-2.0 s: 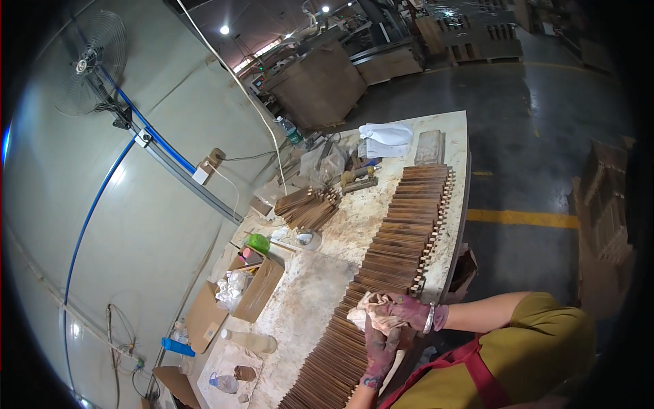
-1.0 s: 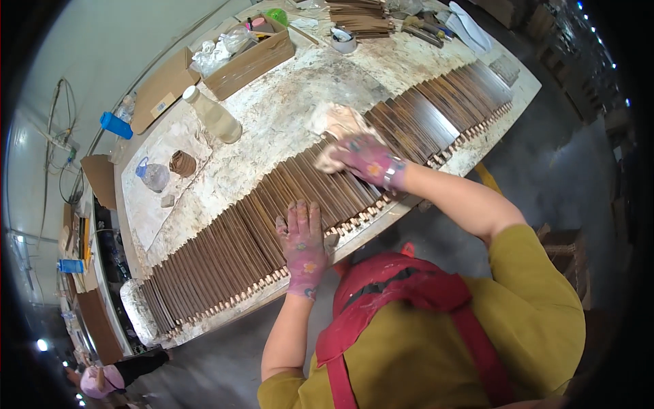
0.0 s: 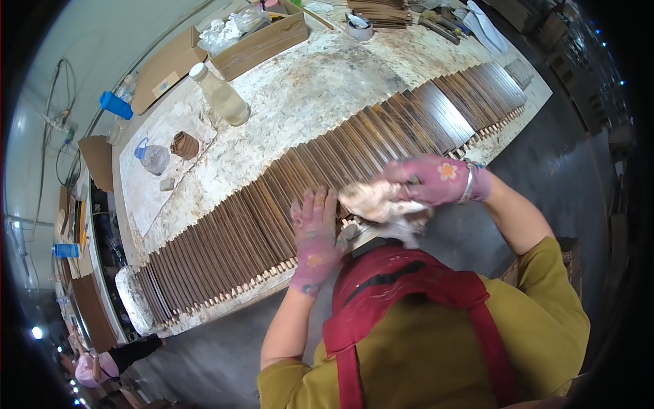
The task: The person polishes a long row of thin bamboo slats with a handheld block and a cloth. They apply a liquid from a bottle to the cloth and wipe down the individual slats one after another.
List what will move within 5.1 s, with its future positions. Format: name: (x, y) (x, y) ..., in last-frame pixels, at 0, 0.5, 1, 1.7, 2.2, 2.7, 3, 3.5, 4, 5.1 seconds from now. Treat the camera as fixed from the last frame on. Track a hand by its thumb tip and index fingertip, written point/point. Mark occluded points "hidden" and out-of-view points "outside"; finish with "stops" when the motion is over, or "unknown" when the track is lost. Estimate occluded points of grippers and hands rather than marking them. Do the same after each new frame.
stained white cloth: (380, 204) (278, 154) (293, 118) (311, 160) (283, 134) (262, 129) (280, 177) (256, 150) (294, 128) (241, 200)
left hand: (354, 229)/(334, 192) (280, 173)/(268, 145) (298, 135)/(308, 124) (295, 177)/(317, 161) (274, 160)/(292, 142) (258, 143)/(269, 134) (259, 194)/(278, 182) (252, 169)/(265, 158) (296, 128)/(301, 112) (291, 274)/(296, 265)
right hand: (390, 205)/(372, 189) (353, 194)/(357, 160) (350, 196)/(353, 167) (333, 211)/(341, 173) (332, 210)/(335, 177) (332, 210)/(335, 177) (332, 211)/(335, 177) (330, 209)/(335, 176) (331, 216)/(338, 182) (248, 211)/(226, 192)

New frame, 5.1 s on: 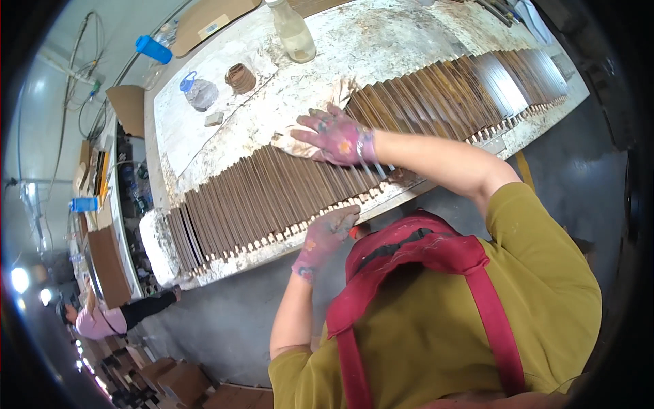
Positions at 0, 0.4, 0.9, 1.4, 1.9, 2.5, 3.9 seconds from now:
stained white cloth: (307, 135) (338, 80) (357, 109) (274, 161) (272, 163) (288, 181) (270, 115)
left hand: (351, 219)/(354, 211) (359, 230)/(363, 216) (380, 188)/(373, 158) (324, 223)/(311, 205) (321, 218)/(307, 199) stops
right hand: (313, 147)/(291, 125) (345, 74)/(336, 63) (364, 129)/(348, 119) (286, 151)/(260, 137) (278, 157)/(277, 153) (299, 169)/(295, 170) (268, 116)/(271, 116)

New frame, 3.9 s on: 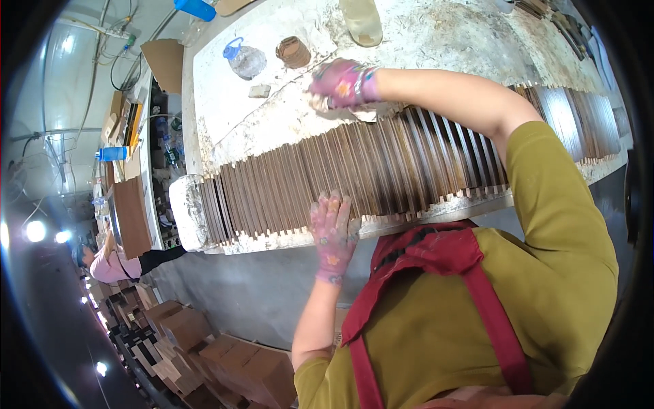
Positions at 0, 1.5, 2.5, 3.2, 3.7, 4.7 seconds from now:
stained white cloth: (325, 98) (375, 171) (356, 199) (273, 181) (304, 190) (309, 181)
white-capped bottle of yellowish liquid: (361, 19) (361, 19) (454, 40) (316, 141) (356, 23) (353, 15)
left hand: (357, 219)/(346, 199) (317, 115)/(318, 81) (383, 158)/(402, 110) (297, 194)/(301, 158) (294, 191)/(290, 186) (293, 198)/(299, 171)
right hand: (324, 99)/(327, 99) (393, 163)/(390, 170) (485, 120)/(469, 46) (281, 226)/(226, 226) (366, 111)/(345, 65) (322, 204)/(314, 159)

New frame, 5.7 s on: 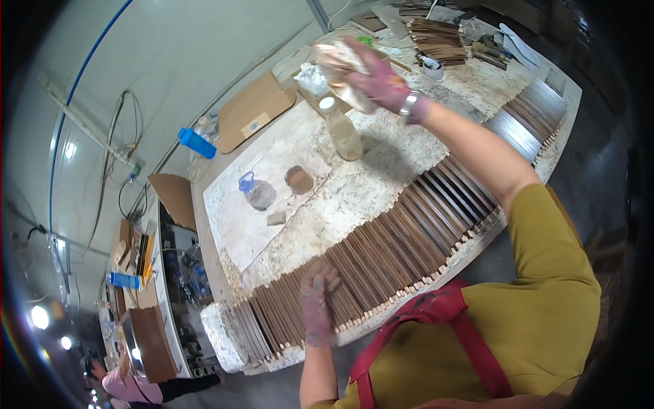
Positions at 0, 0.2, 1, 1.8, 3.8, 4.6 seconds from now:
stained white cloth: (340, 70) (320, 106) (412, 123) (357, 114) (351, 179) (345, 190)
white-capped bottle of yellowish liquid: (342, 131) (342, 131) (390, 130) (334, 142) (337, 153) (337, 153)
left hand: (319, 274)/(319, 263) (325, 246)/(326, 236) (376, 153)/(373, 120) (352, 157)/(335, 141) (394, 302)/(386, 286) (387, 302)/(376, 282)
right hand: (343, 79)/(342, 37) (335, 119)/(312, 99) (414, 136)/(418, 112) (369, 119)/(353, 116) (354, 180)/(348, 173) (347, 185)/(342, 173)

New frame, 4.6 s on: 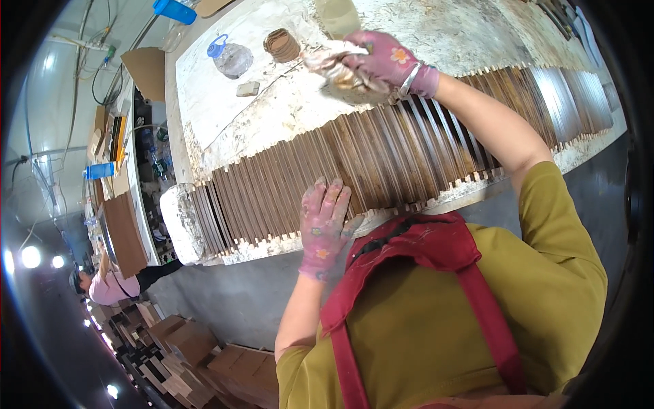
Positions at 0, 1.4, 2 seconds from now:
stained white cloth: (337, 65) (308, 105) (306, 148)
left hand: (358, 216)/(349, 190) (349, 210)/(340, 190) (347, 208)/(339, 189)
right hand: (340, 61)/(338, 45) (322, 109)/(314, 100) (327, 142)/(318, 140)

